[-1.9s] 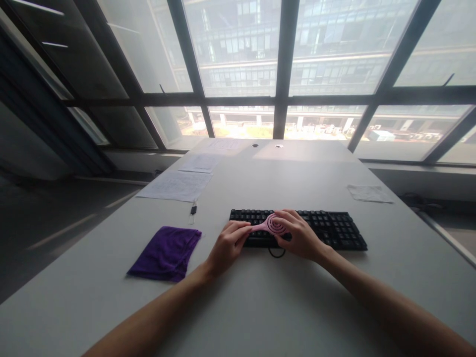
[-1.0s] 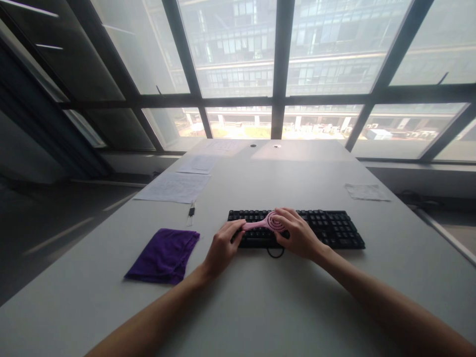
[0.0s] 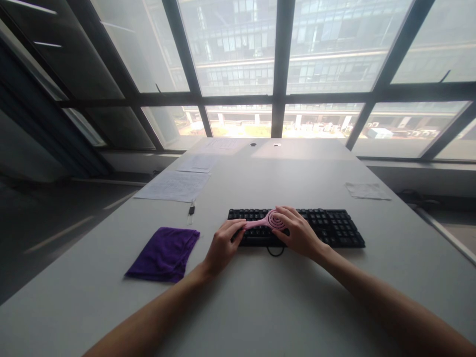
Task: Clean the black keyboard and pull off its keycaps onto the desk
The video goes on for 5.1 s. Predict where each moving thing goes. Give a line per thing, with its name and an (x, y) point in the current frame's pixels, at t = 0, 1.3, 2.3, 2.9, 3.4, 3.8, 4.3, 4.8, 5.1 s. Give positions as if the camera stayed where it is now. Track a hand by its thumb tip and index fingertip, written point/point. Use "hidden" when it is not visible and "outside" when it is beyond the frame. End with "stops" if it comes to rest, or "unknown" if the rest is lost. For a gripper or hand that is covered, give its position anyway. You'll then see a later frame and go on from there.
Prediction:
pink spiral brush: (270, 220) (272, 218) (275, 217) (275, 219) (274, 221) (276, 225) (281, 227) (283, 213) (286, 216)
left hand: (244, 231)/(249, 225) (246, 233)/(253, 228) (246, 235)/(254, 227) (247, 235)/(254, 228) (251, 237)/(257, 231) (255, 240)/(260, 233) (259, 239)/(266, 234) (264, 222)/(269, 220) (267, 226)/(272, 224)
right hand: (276, 229)/(271, 217) (281, 226)/(272, 212) (283, 225)/(276, 210) (285, 226)/(276, 211) (282, 228)/(274, 212) (284, 234)/(276, 220) (288, 236)/(283, 222) (287, 220)/(283, 207) (292, 224)/(287, 211)

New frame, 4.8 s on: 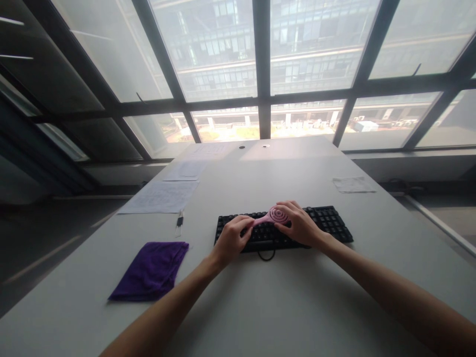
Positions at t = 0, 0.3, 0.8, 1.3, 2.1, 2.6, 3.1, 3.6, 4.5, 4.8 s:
pink spiral brush: (272, 216) (275, 219) (280, 233) (284, 219) (295, 233) (297, 219) (304, 221) (311, 230) (307, 215) (321, 228)
left hand: (253, 227)/(258, 224) (256, 231)/(261, 229) (262, 248)/(271, 243) (268, 228)/(274, 226) (275, 246)/(278, 248) (283, 229)/(289, 230) (289, 233)/(296, 231) (298, 242)/(303, 243) (290, 232)/(302, 224) (307, 247)/(315, 246)
right hand: (277, 223)/(272, 210) (282, 227)/(276, 213) (288, 242)/(281, 226) (290, 227)/(284, 211) (302, 243)/(295, 225) (304, 226)/(296, 209) (311, 230)/(303, 211) (319, 238)/(312, 219) (315, 222)/(308, 204) (329, 236)/(320, 215)

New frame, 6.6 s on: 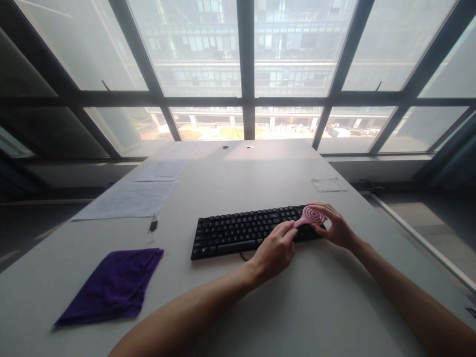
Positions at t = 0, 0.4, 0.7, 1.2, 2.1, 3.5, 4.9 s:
pink spiral brush: (309, 217) (310, 225) (312, 218) (318, 212) (322, 216) (340, 227) (294, 215)
left hand: (292, 244)/(303, 232) (305, 247)/(308, 245) (316, 242)/(311, 239) (323, 257)/(327, 256) (312, 253)/(319, 233) (310, 251)/(311, 232) (303, 242)/(304, 217)
right hand: (315, 224)/(310, 209) (319, 230)/(307, 217) (329, 226)/(325, 223) (330, 226)/(323, 214) (333, 231)/(323, 217) (350, 247)/(343, 232) (311, 231)/(299, 221)

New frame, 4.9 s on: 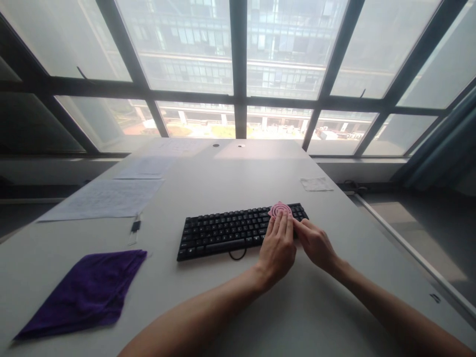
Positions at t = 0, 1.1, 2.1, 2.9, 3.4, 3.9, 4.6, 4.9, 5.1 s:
pink spiral brush: (283, 214) (296, 225) (272, 212) (270, 224) (273, 226) (263, 226) (246, 216) (247, 211) (245, 217)
left hand: (291, 240)/(293, 216) (306, 259)/(308, 234) (261, 236)/(259, 213) (256, 241)/(258, 216) (250, 243)/(267, 223) (262, 243)/(273, 227) (247, 237)/(252, 216) (240, 242)/(241, 221) (244, 243)/(242, 220)
right hand: (299, 230)/(288, 220) (311, 244)/(303, 241) (283, 223)/(274, 214) (285, 234)/(275, 225) (289, 234)/(277, 229) (278, 237)/(268, 233) (261, 225)/(252, 218) (258, 220)/(250, 213) (258, 224)/(249, 216)

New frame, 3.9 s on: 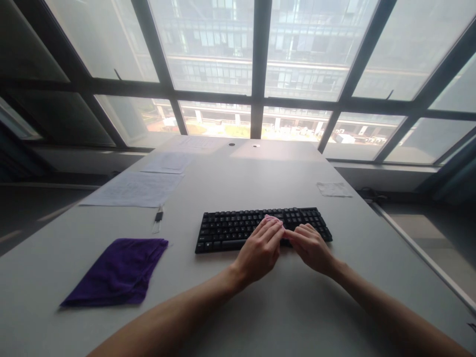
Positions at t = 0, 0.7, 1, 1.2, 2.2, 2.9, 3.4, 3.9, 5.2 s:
pink spiral brush: (277, 227) (261, 215) (261, 210) (258, 216) (247, 236) (260, 220) (217, 217) (217, 224) (261, 230)
left hand: (278, 243)/(288, 229) (262, 236)/(267, 216) (254, 240)/(256, 219) (258, 242)/(257, 218) (266, 265)/(269, 235) (266, 265)/(266, 233) (251, 260)/(251, 226) (218, 255)/(221, 229) (222, 264)/(228, 238)
right hand: (293, 239)/(283, 234) (276, 226)/(267, 218) (273, 220)/(265, 212) (273, 224)/(264, 215) (268, 245)/(267, 251) (280, 229)/(269, 220) (237, 225)/(226, 218) (238, 229)/(227, 224) (281, 239)/(268, 230)

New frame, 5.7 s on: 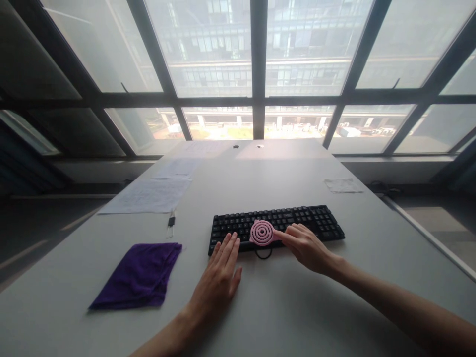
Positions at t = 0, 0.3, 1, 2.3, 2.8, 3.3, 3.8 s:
pink spiral brush: (267, 233) (261, 229) (358, 183) (350, 189) stops
black wire keycap puller: (171, 221) (171, 221) (171, 221) (171, 221) (171, 221) (176, 222) (211, 216)
left hand: (237, 265)/(241, 240) (236, 264)/(240, 239) (235, 262)/(239, 238) (233, 263)/(240, 238) (169, 220)/(165, 218) (177, 224)/(172, 228) (211, 222)/(208, 225)
right hand: (285, 241)/(271, 234) (278, 237)/(265, 231) (360, 186)/(361, 190) (362, 193)/(359, 188) (355, 189)/(349, 183) (271, 207)/(267, 206) (262, 216)/(260, 217)

